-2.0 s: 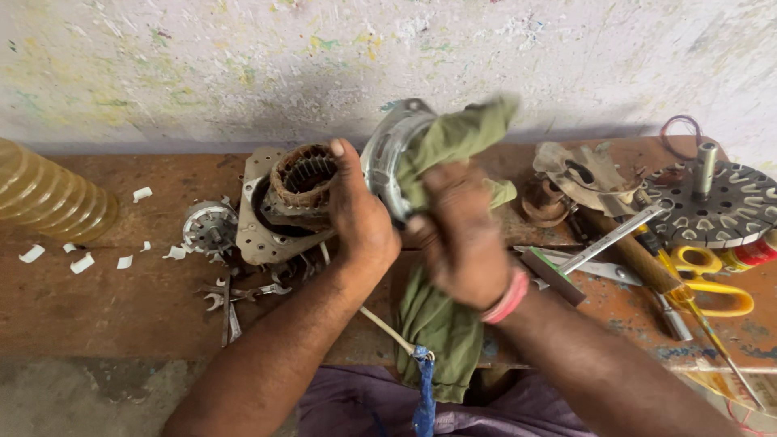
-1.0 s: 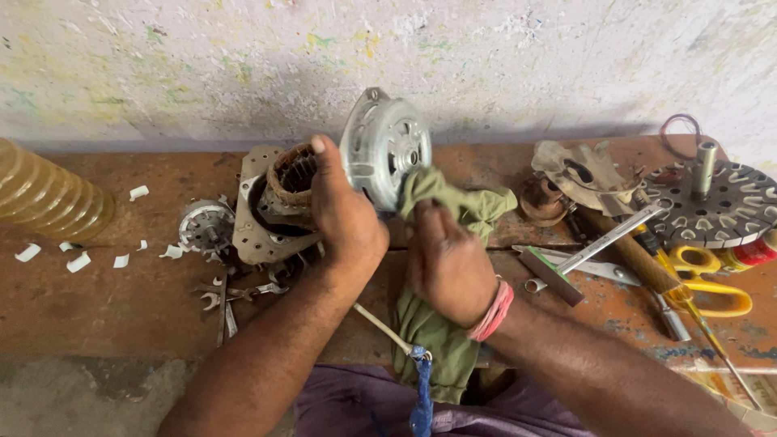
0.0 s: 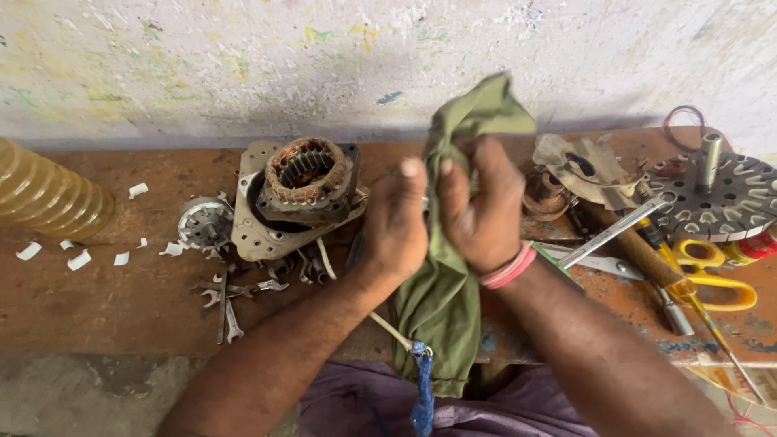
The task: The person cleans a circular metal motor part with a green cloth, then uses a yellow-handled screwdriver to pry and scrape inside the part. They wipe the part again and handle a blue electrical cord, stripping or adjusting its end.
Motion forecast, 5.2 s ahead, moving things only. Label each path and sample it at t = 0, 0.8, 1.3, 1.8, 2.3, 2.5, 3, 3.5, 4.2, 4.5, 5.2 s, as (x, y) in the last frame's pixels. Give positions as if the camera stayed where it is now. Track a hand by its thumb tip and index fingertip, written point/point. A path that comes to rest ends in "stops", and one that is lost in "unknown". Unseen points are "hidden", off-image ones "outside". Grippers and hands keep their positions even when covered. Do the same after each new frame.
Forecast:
round silver motor end cover: (389, 164) (375, 142) (407, 161) (434, 193) (441, 194) (436, 188) (429, 187) (437, 169) (428, 170) stops
green cloth: (442, 261) (439, 275) (420, 303) stops
yellow-handled screwdriver: (691, 296) (691, 296) (691, 296) (685, 286) (704, 272) (722, 260) (564, 186) (575, 169) (548, 185) (551, 183) (552, 200)
left hand: (399, 172)/(439, 199) (280, 165)/(328, 177) (350, 164)/(378, 181) (430, 179)/(429, 200) (453, 221)/(439, 186) (449, 204)/(437, 158) (451, 214)/(433, 160) (454, 195)/(442, 148) (452, 195)/(443, 153) (452, 195)/(442, 153) (453, 195)/(441, 146)
right hand: (449, 161)/(449, 158) (452, 186)/(455, 186) (429, 286)/(434, 270) (711, 337)/(720, 320) (711, 310)/(710, 303) (646, 283)/(646, 277) (510, 181)/(509, 172) (497, 165)/(501, 165) (477, 178)/(482, 173) (477, 173)/(485, 171) (479, 177)/(487, 181)

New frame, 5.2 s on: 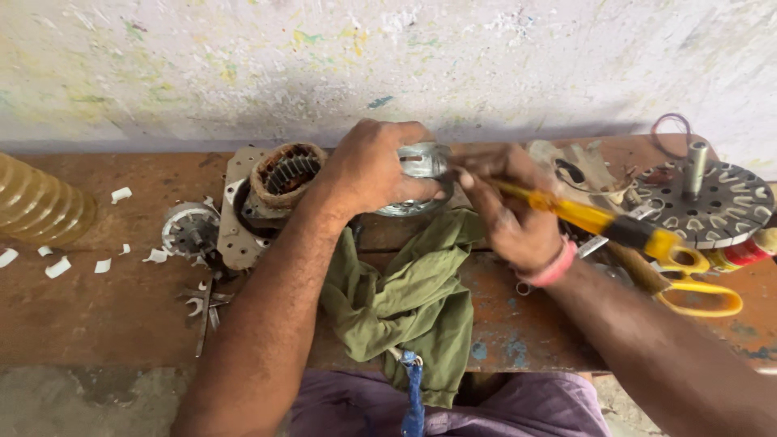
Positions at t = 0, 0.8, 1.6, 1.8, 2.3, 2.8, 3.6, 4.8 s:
yellow-handled screwdriver: (543, 202) (548, 206) (560, 187) (552, 179) (548, 181) (541, 174) (554, 181) (527, 185)
left hand: (445, 197)/(433, 146) (445, 195)/(433, 154) (447, 186)/(432, 144) (447, 186)/(428, 145) (450, 193)/(423, 154) (446, 200)/(423, 164) stops
right hand: (471, 178)/(479, 182) (468, 175)/(477, 180) (482, 173)/(489, 174) (478, 168)/(484, 164) (470, 163)/(478, 162) (466, 166)/(472, 165) (468, 162)/(471, 158) (455, 172)/(464, 177)

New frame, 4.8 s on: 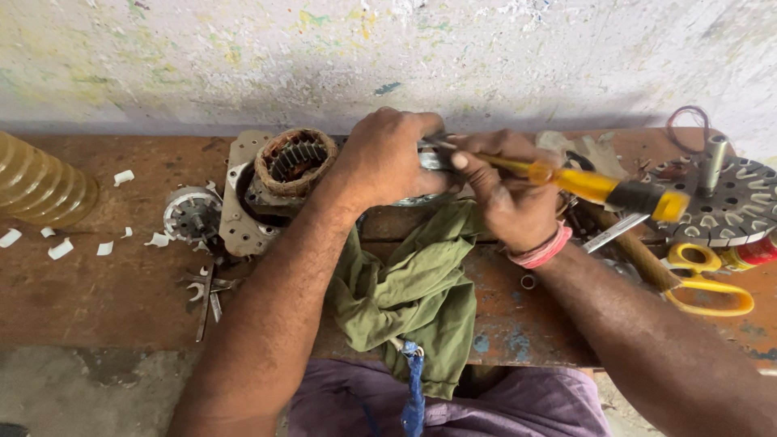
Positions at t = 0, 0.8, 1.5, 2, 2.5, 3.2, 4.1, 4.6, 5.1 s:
round silver motor end cover: (430, 164) (431, 163) (435, 165) (437, 164) (430, 166) (447, 160) (445, 155) (450, 153) (442, 154)
yellow-handled screwdriver: (543, 172) (541, 187) (545, 201) (558, 208) (507, 208) (556, 213) (543, 208) (553, 213) (529, 207)
left hand: (453, 183)/(436, 148) (456, 180)/(435, 141) (454, 178)/(432, 148) (441, 178)/(440, 118) (427, 187)/(418, 132) (450, 185)/(451, 143) (443, 180)/(452, 147) (440, 180)/(448, 153) (441, 178)/(452, 141)
right hand: (466, 160)/(475, 165) (479, 158)/(476, 156) (485, 168)/(485, 167) (483, 167)/(484, 158) (467, 156)/(461, 133) (479, 182)/(480, 180) (477, 177)/(472, 173) stops

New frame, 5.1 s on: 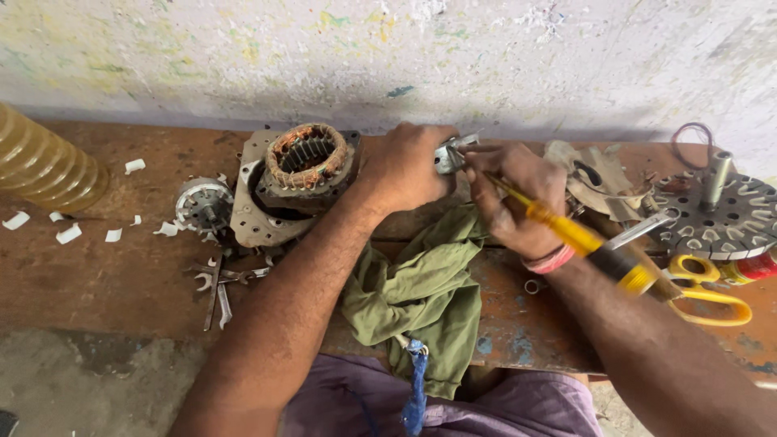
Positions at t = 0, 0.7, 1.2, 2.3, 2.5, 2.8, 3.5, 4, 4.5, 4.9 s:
round silver motor end cover: (452, 155) (449, 154) (453, 193) (456, 183) (451, 180) (455, 178) (459, 192) (449, 211) stops
yellow-handled screwdriver: (538, 211) (523, 222) (613, 201) (632, 180) (655, 155) (617, 243) (593, 274) (552, 292) stops
brown and green sandpaper strip: hidden hidden (536, 267) (536, 267) (536, 267) (536, 267) (536, 267) (506, 259) (505, 245) (540, 159)
left hand: (449, 179)/(462, 143) (447, 181)/(461, 145) (465, 210)/(461, 152) (470, 192)/(460, 144) (468, 179)/(454, 130) (470, 176)/(450, 128) (452, 208)/(472, 149) (471, 212)/(469, 155) (479, 215)/(470, 156) (478, 190)/(460, 145)
right hand: (485, 176)/(487, 172) (484, 188)/(484, 178) (515, 176)/(517, 173) (546, 155)/(541, 170) (592, 146)/(588, 159) (612, 276)/(624, 250) (599, 290)/(608, 286) (527, 275)/(527, 260) (514, 261)/(526, 254) (556, 162)/(553, 166)

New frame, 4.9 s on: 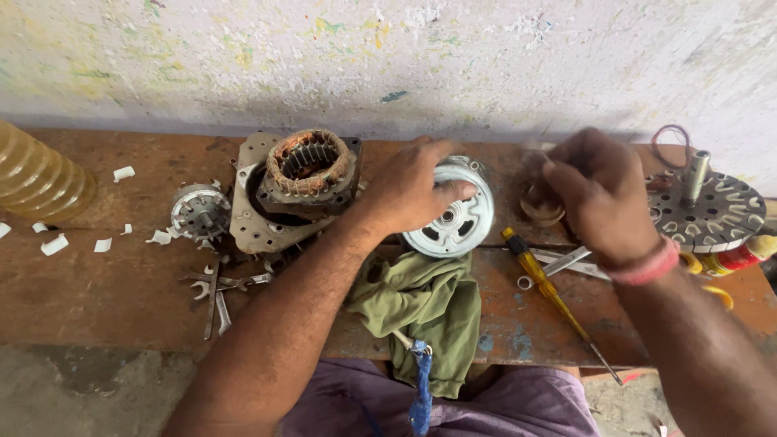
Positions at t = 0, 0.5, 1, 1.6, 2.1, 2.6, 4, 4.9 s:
round silver motor end cover: (450, 208) (452, 200) (452, 199) (462, 203) (462, 202) (454, 201) (465, 202) (462, 200)
brown and green sandpaper strip: (538, 159) (491, 145) (488, 161) (483, 146) (498, 161) (470, 139) (504, 159) (496, 161)
left hand: (475, 191)/(457, 148) (485, 197)/(457, 146) (491, 200)/(450, 147) (499, 217)/(465, 104) (493, 218)/(459, 100) (494, 218)/(461, 100) (499, 219)/(462, 95) (496, 215)/(464, 91)
right hand: (550, 163)/(547, 166) (488, 168)/(495, 143) (489, 167)/(500, 166) (489, 151)/(500, 158) (489, 160)/(504, 165) (488, 149)/(499, 153) (512, 156)/(516, 149) (491, 159)/(501, 160)

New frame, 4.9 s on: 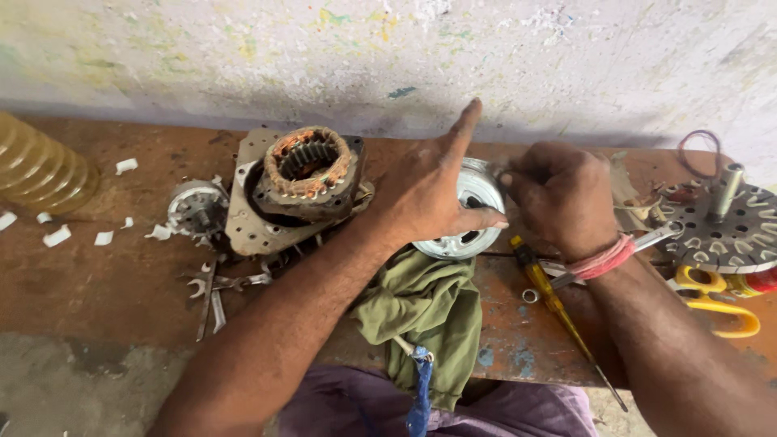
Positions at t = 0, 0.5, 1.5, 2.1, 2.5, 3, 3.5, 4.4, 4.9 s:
brown and green sandpaper strip: (500, 172) (478, 158) (496, 173) (475, 156) (475, 154) (496, 175) (497, 173) (475, 154) (514, 226)
left hand: (501, 226)/(470, 95) (501, 234)/(474, 104) (499, 229)/(465, 99) (499, 229)/(467, 99) (498, 230)/(466, 99) (499, 227)/(464, 96) (501, 228)/(469, 98) (501, 232)/(465, 101) (485, 213)/(454, 134)
right hand: (497, 167)/(508, 169) (495, 162)/(504, 162) (494, 167)/(507, 172) (491, 161)/(500, 165) (490, 160)/(499, 163) (499, 179)/(514, 181) (497, 172)/(513, 178) (489, 155)/(497, 160) (527, 222)/(532, 212)

